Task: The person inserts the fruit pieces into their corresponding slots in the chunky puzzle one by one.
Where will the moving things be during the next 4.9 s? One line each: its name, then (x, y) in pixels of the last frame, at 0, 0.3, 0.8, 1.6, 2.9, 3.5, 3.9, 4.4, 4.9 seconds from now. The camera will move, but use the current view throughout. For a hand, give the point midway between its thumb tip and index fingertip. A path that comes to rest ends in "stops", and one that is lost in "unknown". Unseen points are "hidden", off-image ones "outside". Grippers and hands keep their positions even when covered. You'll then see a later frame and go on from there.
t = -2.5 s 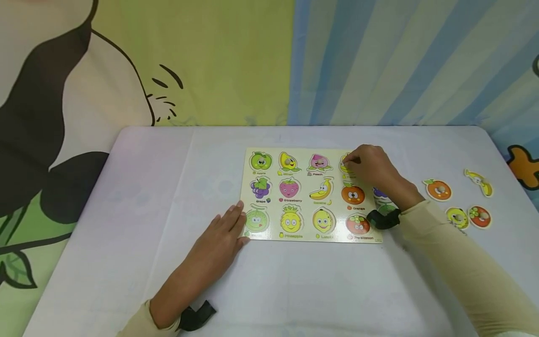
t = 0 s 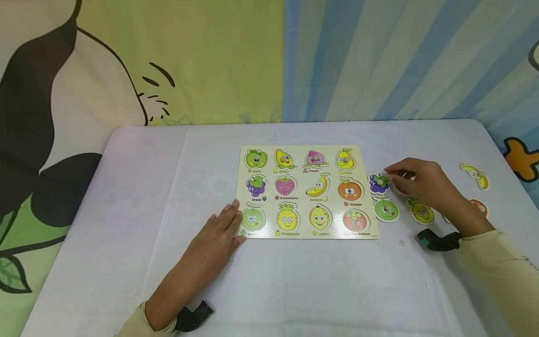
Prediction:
purple grape puzzle piece: (378, 183) (377, 183) (376, 184) (365, 175) (268, 177) (254, 186) stops
right hand: (388, 175) (379, 181) (376, 184) (365, 177) (264, 177) (250, 183) (249, 186) stops

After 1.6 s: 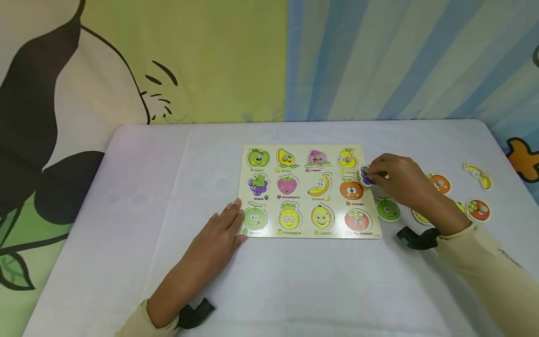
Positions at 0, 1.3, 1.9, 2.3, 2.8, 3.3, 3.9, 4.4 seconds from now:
purple grape puzzle piece: (368, 175) (270, 176) (256, 185) stops
right hand: (367, 177) (267, 176) (252, 182) (251, 185) (250, 185) (250, 186) (260, 182) (295, 170)

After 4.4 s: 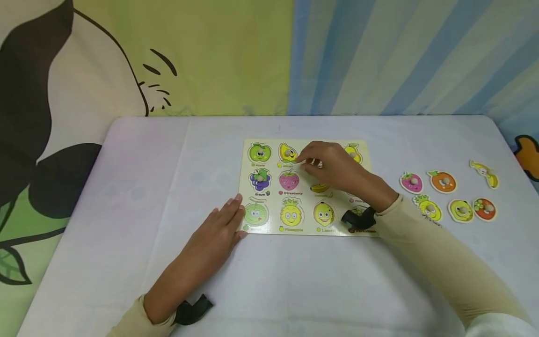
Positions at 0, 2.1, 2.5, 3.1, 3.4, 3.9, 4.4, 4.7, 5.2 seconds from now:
pink strawberry puzzle piece: (411, 183) (409, 182) (409, 182) (390, 174) (378, 171) (352, 168) (324, 172) (305, 175) (288, 180)
right hand: (298, 166) (409, 184) (411, 185) (392, 175) (377, 173) (351, 170) (321, 171) (301, 174) (283, 178)

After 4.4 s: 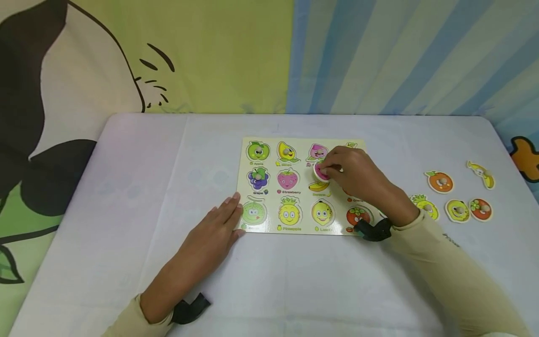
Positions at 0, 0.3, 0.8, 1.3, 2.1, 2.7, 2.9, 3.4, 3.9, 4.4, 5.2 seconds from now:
pink strawberry puzzle piece: (323, 171) (303, 174) (287, 179) stops
right hand: (320, 171) (299, 173) (282, 177) (280, 177) (280, 177) (292, 168) (306, 163) (351, 154) (413, 156) (456, 163) (484, 176)

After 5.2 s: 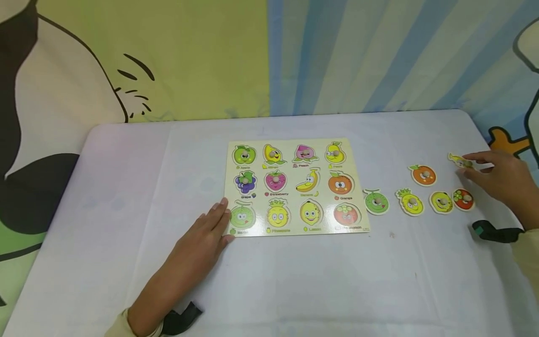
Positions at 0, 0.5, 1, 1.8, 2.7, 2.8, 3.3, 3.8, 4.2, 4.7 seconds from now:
yellow banana puzzle piece: (462, 162) (460, 164) (458, 163) (423, 157) (352, 163) (345, 164) (318, 175) (307, 183) stops
right hand: (465, 167) (466, 168) (464, 165) (425, 158) (352, 164) (345, 165) (316, 176) (306, 181) stops

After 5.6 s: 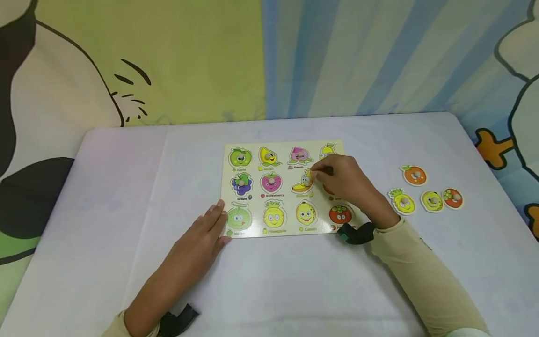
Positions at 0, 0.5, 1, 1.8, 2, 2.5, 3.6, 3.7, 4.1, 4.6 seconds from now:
orange fruit puzzle piece: (414, 175) (414, 175) (414, 175) (414, 175) (414, 175) (413, 174) (404, 172) (401, 171) (382, 173) (353, 177)
right hand: (311, 173) (328, 168) (376, 161) (415, 171) (413, 172) (411, 173) (405, 173) (403, 172) (382, 174) (351, 179)

